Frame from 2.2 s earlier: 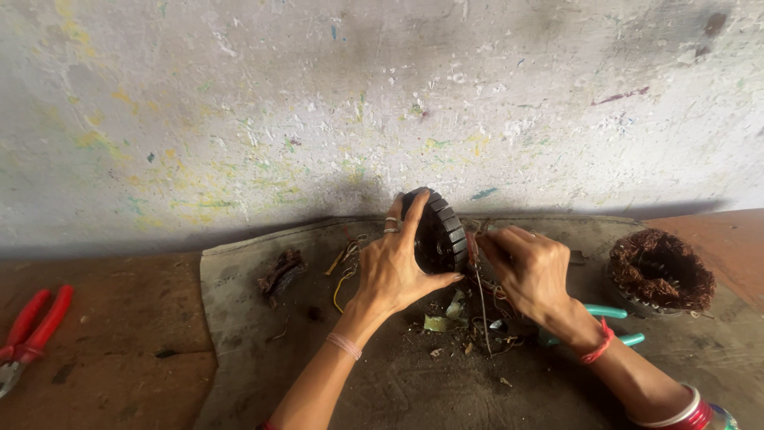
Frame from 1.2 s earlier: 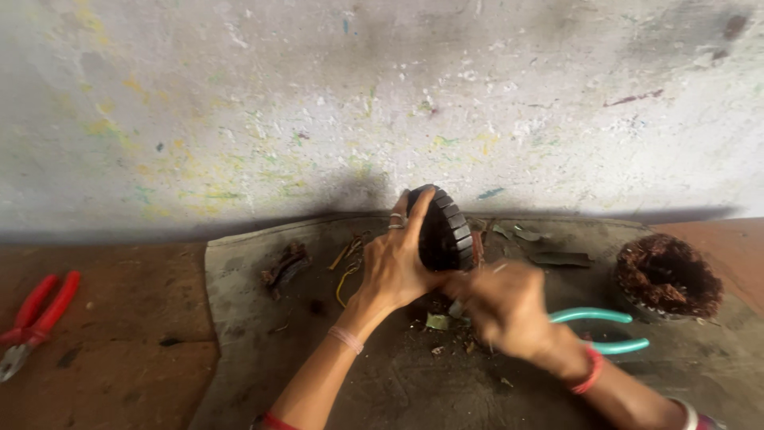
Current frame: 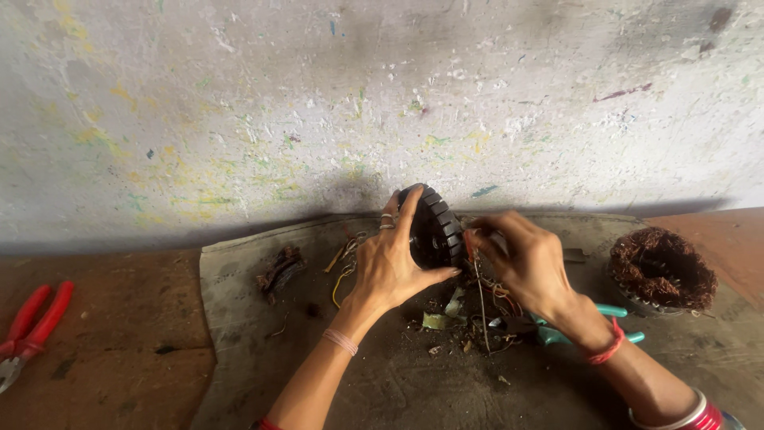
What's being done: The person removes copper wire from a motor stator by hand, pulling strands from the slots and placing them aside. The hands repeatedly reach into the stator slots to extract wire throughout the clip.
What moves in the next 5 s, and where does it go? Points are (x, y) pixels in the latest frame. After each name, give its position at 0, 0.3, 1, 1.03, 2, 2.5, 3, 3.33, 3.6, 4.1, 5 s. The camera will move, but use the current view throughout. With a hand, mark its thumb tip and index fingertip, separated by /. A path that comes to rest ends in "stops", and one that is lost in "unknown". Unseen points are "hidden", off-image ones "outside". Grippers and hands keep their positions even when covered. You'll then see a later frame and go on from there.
right hand: (476, 242)/(477, 225) (473, 259)/(470, 235) (481, 239)/(495, 246) (481, 240)/(494, 246) (475, 247)/(487, 247) (497, 234)/(497, 229) (458, 285)/(457, 276) (493, 234)/(490, 232) (487, 241)/(478, 236) (445, 303)/(445, 306) (493, 234)/(492, 217)

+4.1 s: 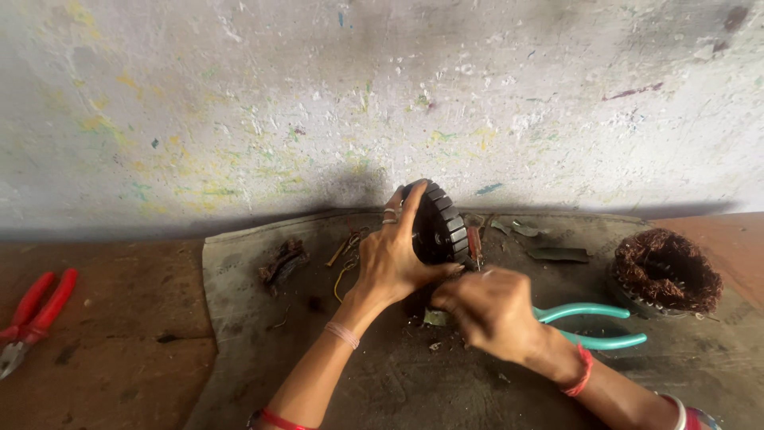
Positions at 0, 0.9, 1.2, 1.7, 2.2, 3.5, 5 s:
right hand: (448, 298)/(448, 302) (498, 230)/(497, 212) (486, 256)/(474, 225) (479, 244)/(483, 237) (463, 275)/(460, 260) (498, 230)/(490, 233) (500, 229)/(501, 224)

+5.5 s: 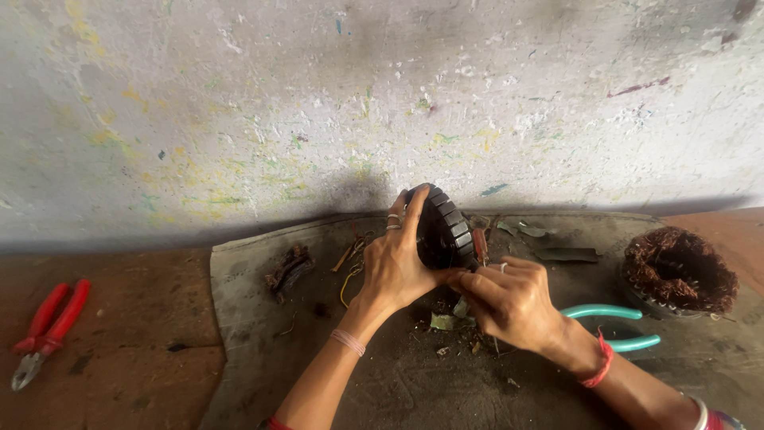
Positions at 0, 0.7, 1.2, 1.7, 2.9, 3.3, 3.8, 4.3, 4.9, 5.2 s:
right hand: (464, 289)/(454, 280) (495, 241)/(485, 236) (457, 287)/(447, 284) (499, 229)/(486, 233) (498, 226)/(484, 235) (482, 241)/(486, 216) (486, 241)/(497, 240) (492, 248)/(473, 251) (474, 263)/(477, 258) (470, 266)/(468, 263)

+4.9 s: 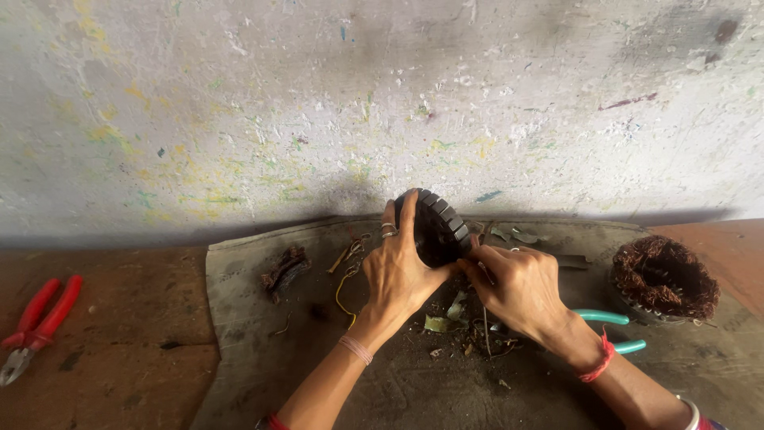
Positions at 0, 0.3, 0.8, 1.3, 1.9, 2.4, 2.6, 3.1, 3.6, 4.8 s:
left hand: (460, 265)/(405, 188) (452, 268)/(409, 193) (445, 261)/(444, 198) (455, 286)/(432, 188) (460, 277)/(444, 196) (475, 275)/(436, 192) (470, 273)/(435, 194) (468, 276)/(441, 199) (457, 276)/(438, 197) (475, 286)/(437, 199)
right hand: (470, 266)/(473, 261) (465, 269)/(463, 266) (465, 277)/(458, 268) (492, 237)/(485, 233) (466, 269)/(464, 278) (474, 253)/(468, 254) (487, 244)/(483, 249) (490, 240)/(483, 239) (468, 285)/(456, 272) (492, 248)/(481, 246)

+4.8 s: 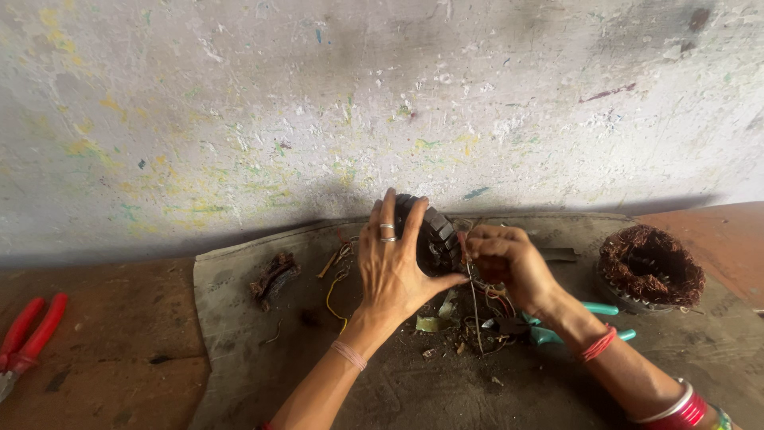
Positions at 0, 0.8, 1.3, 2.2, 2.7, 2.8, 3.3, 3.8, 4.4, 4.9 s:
left hand: (462, 284)/(420, 199) (451, 278)/(424, 197) (444, 275)/(423, 201) (447, 289)/(437, 208) (433, 285)/(420, 197) (428, 283)/(414, 193) (434, 284)/(423, 201) (424, 283)/(422, 202) (430, 280)/(418, 192) (434, 283)/(421, 194)
right hand: (478, 246)/(467, 244) (455, 281)/(452, 286) (443, 291)/(439, 282) (486, 247)/(473, 244) (469, 254)/(461, 257) (453, 269)/(449, 270) (458, 269)/(463, 270) (455, 270)/(457, 270) (456, 259)/(451, 265) (451, 276)/(456, 279)

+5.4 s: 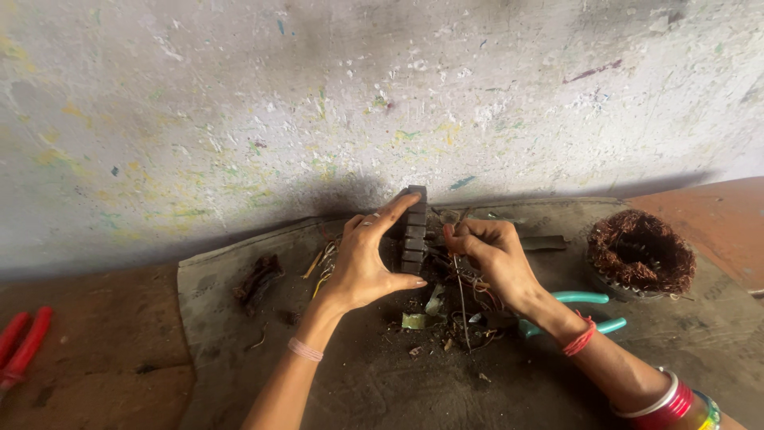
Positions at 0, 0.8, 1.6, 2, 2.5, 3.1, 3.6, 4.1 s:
black slotted motor stator: (409, 233) (405, 232) (399, 231) (387, 227) (384, 228) (366, 240) (362, 240) (356, 239)
left hand: (423, 288)/(413, 197) (424, 275)/(399, 195) (435, 258)/(370, 187) (417, 260)/(362, 183) (420, 263)/(368, 175) (422, 246)/(390, 228) (375, 218)/(374, 218) (400, 233)/(388, 215)
right hand: (459, 238)/(460, 256) (422, 283)/(421, 289) (431, 323)/(423, 325) (514, 196)/(498, 206) (509, 188)/(461, 187) (432, 262)/(412, 222) (435, 259)/(418, 224) (435, 267)/(411, 233)

